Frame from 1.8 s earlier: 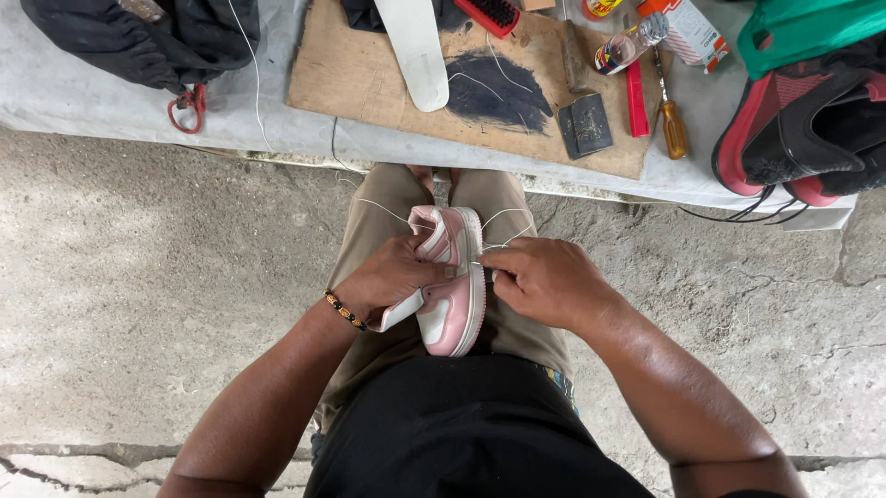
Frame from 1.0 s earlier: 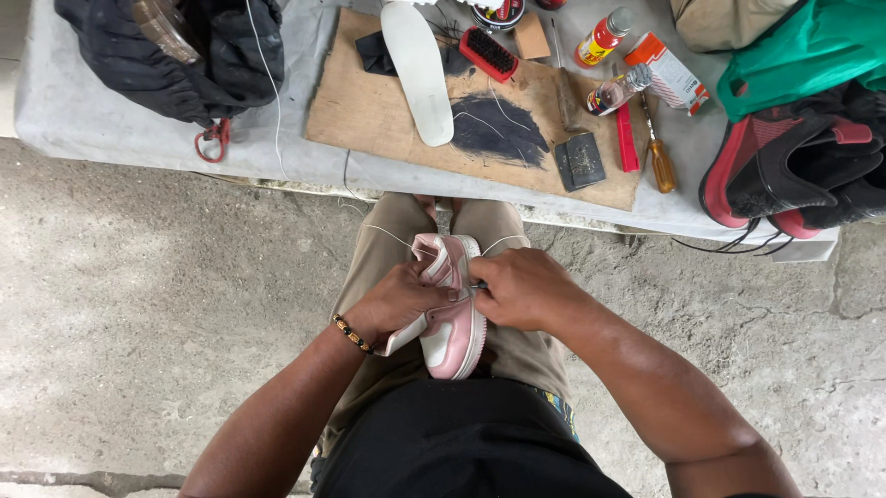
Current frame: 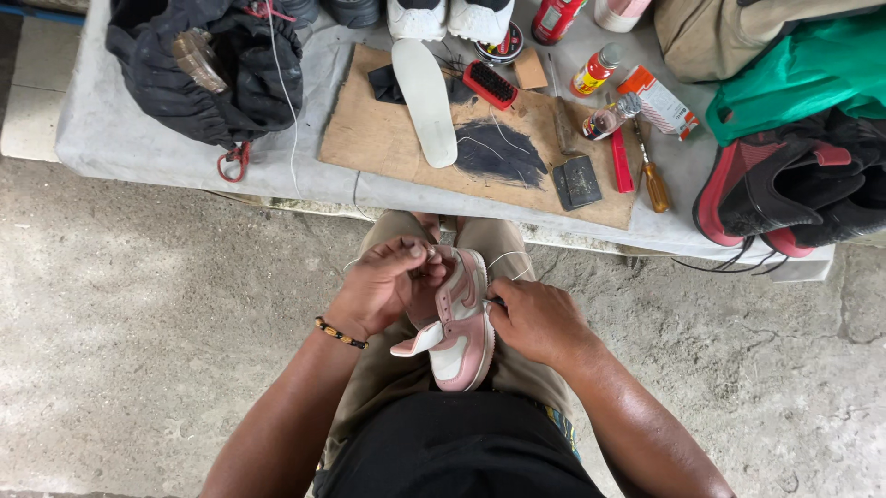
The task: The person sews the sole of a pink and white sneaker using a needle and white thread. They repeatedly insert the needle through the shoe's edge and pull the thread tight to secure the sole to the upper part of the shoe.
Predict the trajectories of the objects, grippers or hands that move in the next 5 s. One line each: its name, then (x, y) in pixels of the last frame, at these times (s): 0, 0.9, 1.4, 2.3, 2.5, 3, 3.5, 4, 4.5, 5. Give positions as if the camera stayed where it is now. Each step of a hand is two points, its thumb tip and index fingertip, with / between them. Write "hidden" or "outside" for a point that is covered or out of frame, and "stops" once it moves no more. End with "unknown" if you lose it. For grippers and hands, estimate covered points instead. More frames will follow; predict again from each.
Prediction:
red and black handled stitching awl: (497, 303) (497, 301) (494, 302) (506, 299) (516, 293) (513, 297) (505, 292) (501, 297) (504, 304) (578, 312)
white sewing thread: (432, 250) (424, 245) (507, 254) (509, 256) (502, 287) (496, 284) (491, 285) (489, 287) (493, 294) (526, 285)
left hand: (426, 254)/(433, 255) (410, 248)/(414, 243) (434, 287)/(451, 276) (453, 313)/(455, 299) (450, 306)/(451, 292) (434, 297)/(442, 274) (394, 266)/(399, 252) (391, 264)/(396, 251) (391, 263)/(395, 251) (480, 284)/(488, 266)
right hand: (488, 306)/(497, 300) (487, 301)/(493, 299) (483, 301)/(489, 298) (483, 304)/(503, 299) (482, 308)/(517, 296) (512, 296)/(501, 304) (503, 296)/(495, 282) (502, 303)/(494, 289) (505, 308)/(494, 296) (588, 306)/(552, 293)

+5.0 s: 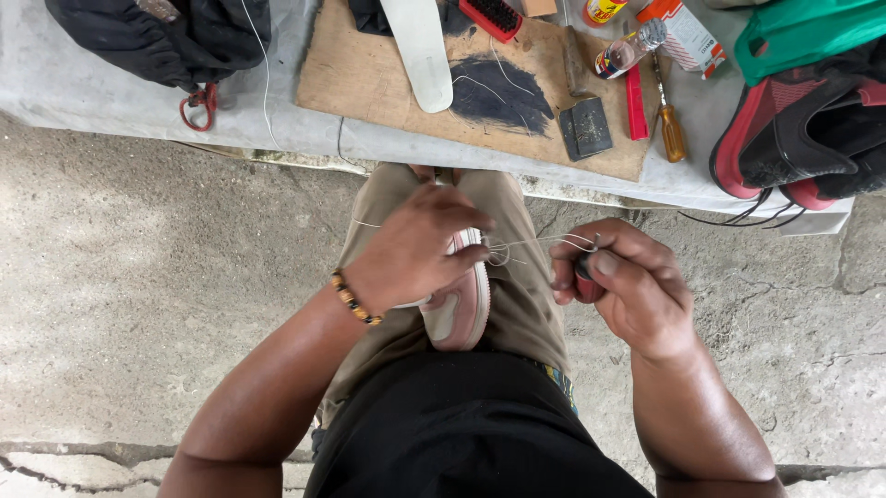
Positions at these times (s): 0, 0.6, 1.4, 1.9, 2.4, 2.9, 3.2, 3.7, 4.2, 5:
red and black handled stitching awl: (586, 271) (511, 250) (509, 249) (504, 261) (504, 261) (507, 274) (504, 275) (496, 272) (490, 262) (482, 262)
white sewing thread: (529, 242) (532, 205) (498, 229) (487, 240) (486, 240) (497, 212) stops
left hand: (479, 241)/(487, 221) (520, 212)/(534, 187) (422, 253)/(428, 238) (416, 244)/(404, 233) (408, 223)/(391, 225) (454, 271)/(453, 258) (452, 269)/(451, 260) (449, 274)/(450, 263) (456, 273)/(454, 261) (457, 269)/(453, 260)
right hand: (597, 265)/(558, 251) (493, 248)/(491, 257) (494, 251)/(489, 222) (484, 252)/(497, 266) (483, 260)/(497, 256) (492, 284)/(482, 256) (495, 270)/(478, 253) (494, 272)/(481, 262) (490, 268)/(479, 266) (482, 272)/(479, 268)

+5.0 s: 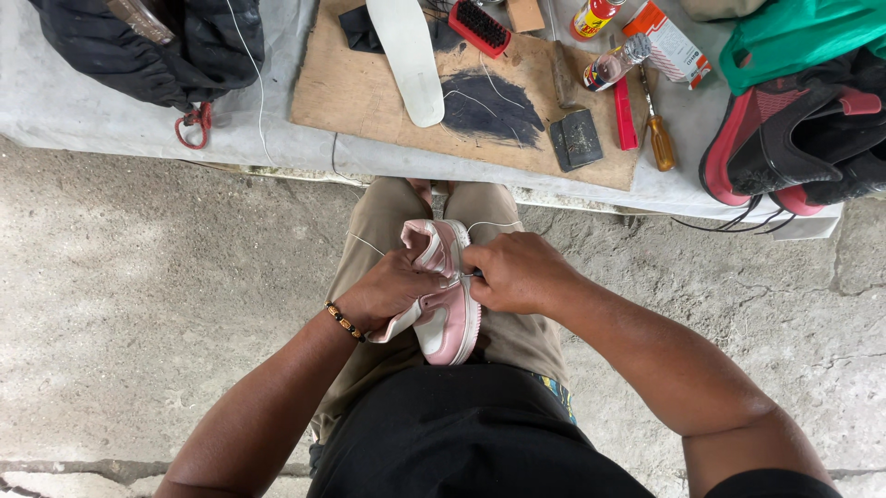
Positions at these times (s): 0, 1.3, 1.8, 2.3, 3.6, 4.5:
red and black handled stitching awl: (476, 273) (489, 266) (503, 265) (502, 270) (504, 266) (560, 292)
white sewing thread: (490, 224) (496, 219) (494, 225) (492, 229) (486, 261) (505, 252)
left hand: (452, 280)/(448, 271) (425, 279)/(444, 271) (434, 282)/(444, 276) (436, 271)/(443, 255) (416, 266)/(419, 246) (426, 233)/(432, 220)
right hand: (476, 283)/(474, 279) (481, 275)/(488, 268) (480, 273)/(503, 268) (487, 274)/(484, 267) (498, 272)/(493, 257) (551, 270)/(522, 268)

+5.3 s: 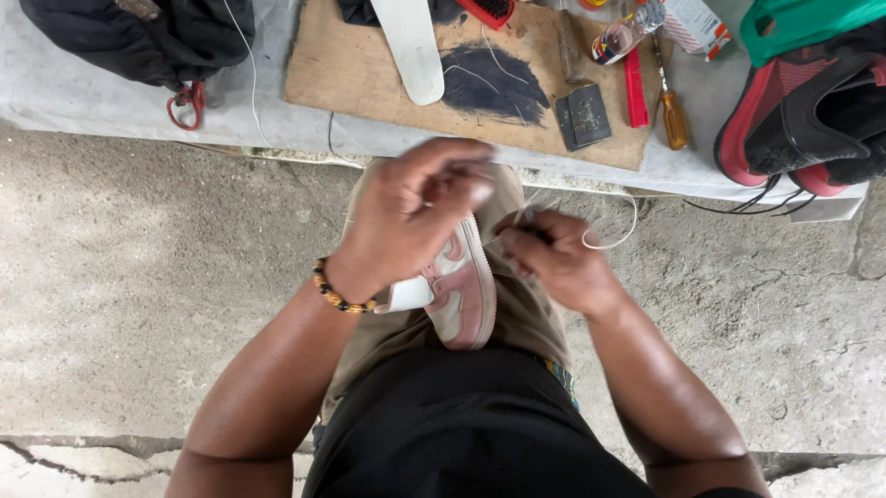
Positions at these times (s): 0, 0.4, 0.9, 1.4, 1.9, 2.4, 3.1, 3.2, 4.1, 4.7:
red and black handled stitching awl: (533, 237) (645, 205) (531, 242) (510, 252) (508, 256) (520, 263) (505, 281) (513, 276) (501, 272) (489, 271)
white sewing thread: (547, 208) (519, 216) (493, 231) (488, 247) (489, 247) (489, 252) (509, 244) stops
left hand: (477, 191)/(492, 168) (415, 256)/(419, 237) (395, 237)/(386, 251) (411, 255)/(425, 235) (416, 251)/(396, 252) (390, 224)/(368, 219) (459, 275)/(453, 269) (459, 278)/(454, 270) (452, 275)/(450, 270) (451, 278)/(451, 273)
right hand: (505, 236)/(502, 247) (621, 173)/(629, 138) (520, 239)/(506, 213) (494, 254)/(487, 242) (487, 254)/(485, 250) (493, 264)/(493, 246) (496, 290)/(495, 274) (504, 283)/(496, 268) (495, 275)/(479, 255) (495, 270)/(488, 272)

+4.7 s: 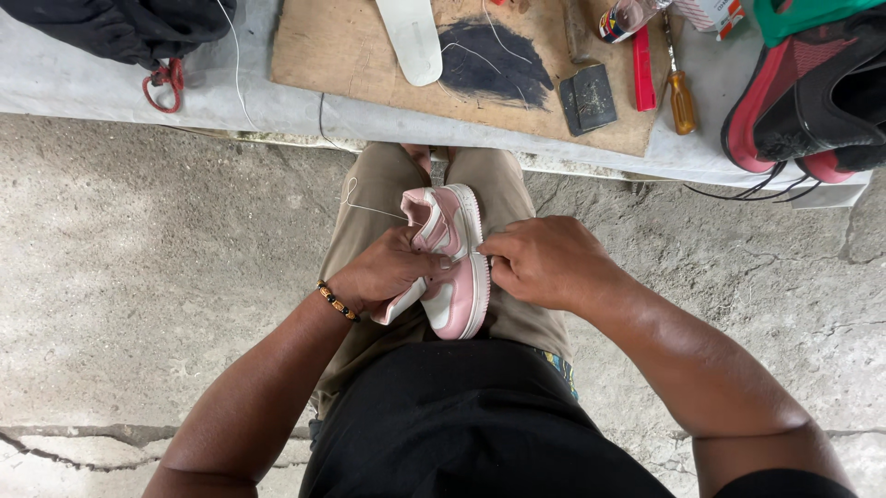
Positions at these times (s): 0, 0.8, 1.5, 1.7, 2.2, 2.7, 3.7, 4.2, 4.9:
red and black handled stitching awl: (490, 259) (474, 252) (494, 244) (494, 244) (494, 242) (501, 245) (506, 242) (508, 241) (524, 241)
white sewing thread: (374, 210) (374, 210) (397, 213) (399, 216) (358, 213) (358, 214) (487, 238) (488, 239) (497, 237)
left hand: (451, 265)/(450, 260) (450, 263)/(439, 264) (409, 218)/(397, 209) (394, 221)/(393, 221) (422, 248)/(435, 242) (433, 264)/(440, 257) (390, 223)/(400, 201) (372, 208)/(378, 192) (394, 201)/(394, 185)
right hand: (496, 258)/(488, 260) (490, 262)/(486, 256) (490, 253)/(498, 245) (491, 254)/(495, 245) (483, 249)/(489, 242) (486, 254)/(502, 242) (506, 251)/(495, 243) (503, 244)/(495, 230) (515, 250)/(504, 237)

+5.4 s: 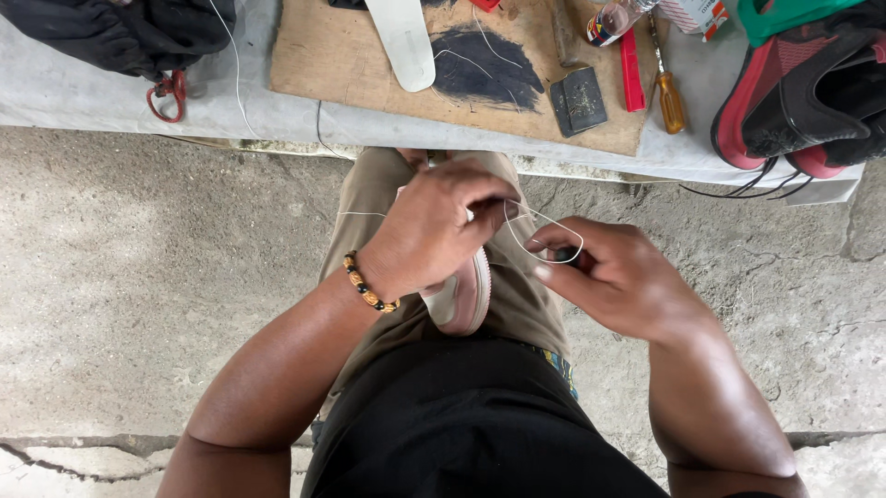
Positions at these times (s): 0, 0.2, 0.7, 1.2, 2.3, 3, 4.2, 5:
red and black handled stitching awl: (563, 255) (528, 236) (586, 222) (541, 228) (502, 249) (517, 265) (494, 261) (481, 249)
white sewing thread: (540, 234) (517, 194) (501, 206) (503, 225) (499, 208) stops
left hand: (512, 212)/(520, 204) (522, 199)/(530, 184) (476, 201)/(480, 192) (410, 205)/(413, 197) (386, 206)/(363, 223) (455, 245)/(447, 245) (446, 261)/(452, 251) (446, 254)/(445, 253)
right hand: (548, 260)/(534, 242) (501, 240)/(500, 233) (551, 230)/(539, 218) (517, 218)/(508, 203) (482, 245)/(484, 244) (516, 276)/(501, 256) (498, 266)/(483, 260) (482, 265)/(478, 256)

